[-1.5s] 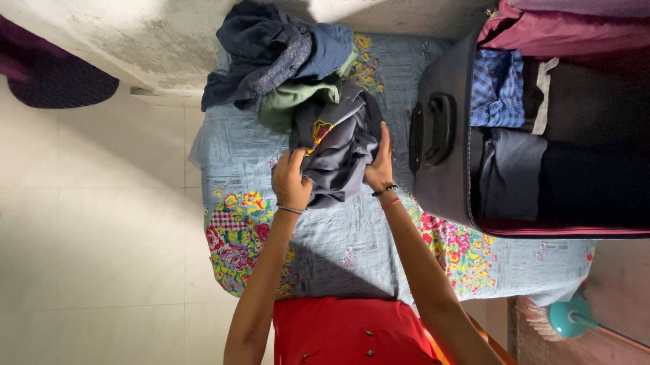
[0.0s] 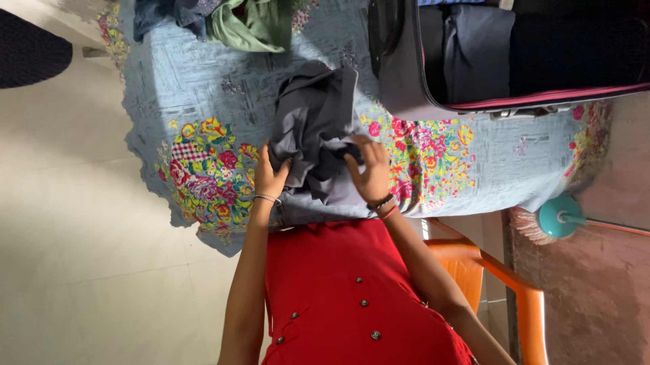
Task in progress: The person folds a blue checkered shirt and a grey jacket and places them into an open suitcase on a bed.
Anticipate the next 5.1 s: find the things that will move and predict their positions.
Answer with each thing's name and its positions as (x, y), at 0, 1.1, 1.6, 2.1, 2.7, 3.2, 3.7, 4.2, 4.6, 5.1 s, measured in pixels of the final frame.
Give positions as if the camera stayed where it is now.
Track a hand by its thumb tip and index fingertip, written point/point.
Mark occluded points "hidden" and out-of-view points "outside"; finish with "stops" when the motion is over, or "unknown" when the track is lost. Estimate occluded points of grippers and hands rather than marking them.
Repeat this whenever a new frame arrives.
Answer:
grey uniform shirt with red patch: (317, 137) (449, 165) (456, 165) (466, 165) (452, 159) (468, 160) (476, 167) (497, 170) (469, 161) (480, 168)
left hand: (290, 160)/(266, 136) (381, 169)/(375, 152) (384, 176)/(368, 166) (380, 182)/(375, 159) (415, 204)/(415, 197) (445, 194)/(449, 192) (421, 172)/(420, 170) (483, 182)/(485, 167) (406, 144)/(405, 138) (402, 169)/(407, 137)
right hand: (344, 159)/(352, 138) (538, 189)/(531, 169) (538, 170)/(540, 159) (473, 178)/(471, 163) (432, 202)/(430, 196) (450, 198)/(450, 192) (487, 196)/(496, 179) (501, 198)/(511, 174) (479, 205)/(515, 171) (579, 182)/(588, 167)

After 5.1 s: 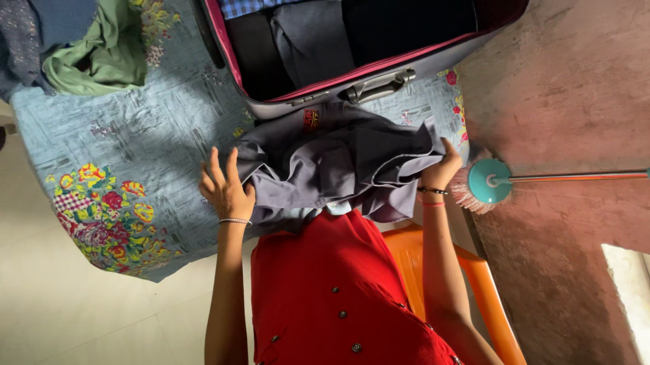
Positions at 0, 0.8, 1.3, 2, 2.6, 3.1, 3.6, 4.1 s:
grey uniform shirt with red patch: (330, 164) (331, 150) (333, 157) (329, 159) (322, 161) (308, 166) (301, 163) (312, 164)
left hand: (250, 184)/(234, 153) (306, 182)/(301, 166) (287, 182)/(275, 182) (306, 180)/(295, 141) (305, 169)/(297, 167) (286, 169)/(277, 149) (279, 172)/(268, 166) (273, 206)/(275, 163)
right hand: (438, 153)/(441, 137) (341, 183)/(337, 162) (365, 176)/(369, 156) (348, 170)/(339, 158) (325, 177)/(324, 167) (316, 161)/(317, 152) (298, 165)/(298, 145) (315, 167)/(318, 156)

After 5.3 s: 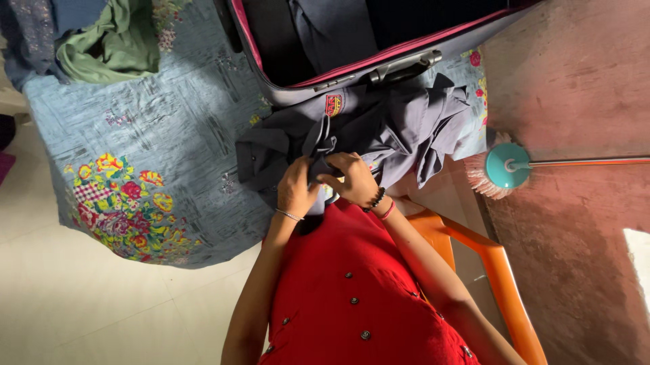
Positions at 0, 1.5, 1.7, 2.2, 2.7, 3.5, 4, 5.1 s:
grey uniform shirt with red patch: (345, 137) (341, 142) (341, 148) (344, 149) (336, 148) (330, 164) (324, 147) (340, 47)
left hand: (322, 181)/(312, 156) (251, 149)/(248, 134) (259, 151)/(254, 134) (282, 151)/(271, 131) (287, 150)/(279, 136) (258, 166)/(247, 156) (235, 142)/(221, 134) (266, 111)/(273, 107)
right hand: (321, 182)/(328, 167) (409, 139)/(418, 132) (397, 168)/(411, 148) (407, 151)/(439, 116) (394, 154)/(418, 119) (412, 147)/(419, 120) (422, 136)/(426, 124) (387, 76)/(389, 66)

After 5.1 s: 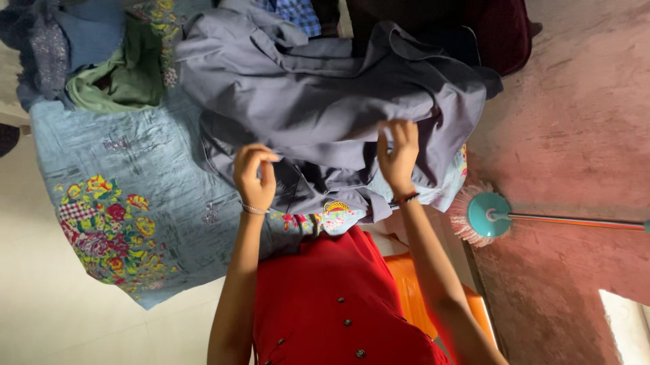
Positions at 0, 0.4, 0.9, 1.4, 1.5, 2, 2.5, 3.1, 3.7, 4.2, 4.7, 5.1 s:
grey uniform shirt with red patch: (335, 106) (340, 116) (334, 126) (333, 148) (333, 146) (349, 131) (358, 116) (387, 88) (399, 73) (462, 13) (459, 15) (422, 49)
left hand: (264, 160)/(270, 158) (262, 207)/(261, 203) (248, 211)/(256, 213) (202, 265)/(204, 269) (213, 260)/(206, 262) (403, 223)/(406, 203) (407, 234)/(412, 215) (429, 92)/(438, 83) (399, 35)/(404, 32) outside outside outside
right hand: (379, 132)/(381, 123) (354, 205)/(368, 190) (335, 249)/(332, 240) (388, 199)/(384, 200) (400, 196)/(395, 196) (418, 189)/(420, 189) (488, 190)/(489, 184) (476, 143)/(482, 134) (497, 78)/(511, 64) (520, 70)/(520, 67) (508, 80)/(516, 72) (501, 94)/(506, 83)

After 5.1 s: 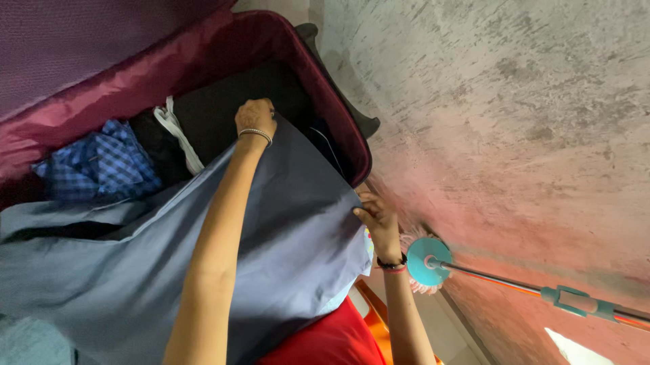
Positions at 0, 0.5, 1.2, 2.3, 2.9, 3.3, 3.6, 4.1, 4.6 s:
grey uniform shirt with red patch: (213, 259) (201, 260) (210, 263) (216, 267) (211, 267) (209, 263) (208, 266) (214, 272) (212, 277)
left hand: (270, 114)/(272, 106) (356, 220)/(356, 216) (345, 295)/(346, 272) (349, 297)/(349, 275) (346, 297)/(349, 278) (346, 301)/(348, 280) (348, 302)/(349, 282) (343, 304)/(344, 286) (325, 309)/(327, 284)
right hand: (354, 209)/(356, 193) (371, 228)/(371, 217) (357, 238)/(356, 225) (377, 219)/(369, 217) (365, 202)/(361, 203) (379, 240)/(379, 237) (372, 253)/(375, 250) (378, 252)/(381, 250) (337, 282)/(334, 263)

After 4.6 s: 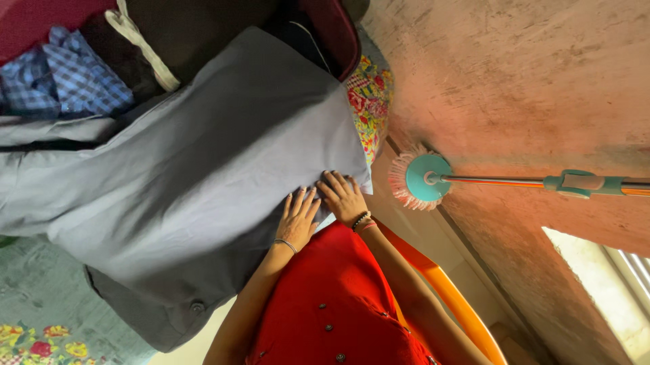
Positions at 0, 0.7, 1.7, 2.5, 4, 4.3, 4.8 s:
grey uniform shirt with red patch: (198, 182) (189, 190) (163, 205) (158, 213) (110, 233) (92, 242) (30, 285)
left hand: (316, 225)/(317, 202) (236, 281)/(234, 258) (82, 299)/(89, 301) (109, 339)/(110, 336) (33, 250)/outside (51, 246)/outside (43, 237)/outside
right hand: (327, 200)/(323, 180) (287, 223)/(291, 201) (186, 333)/(168, 315) (194, 331)/(168, 315) outside outside outside

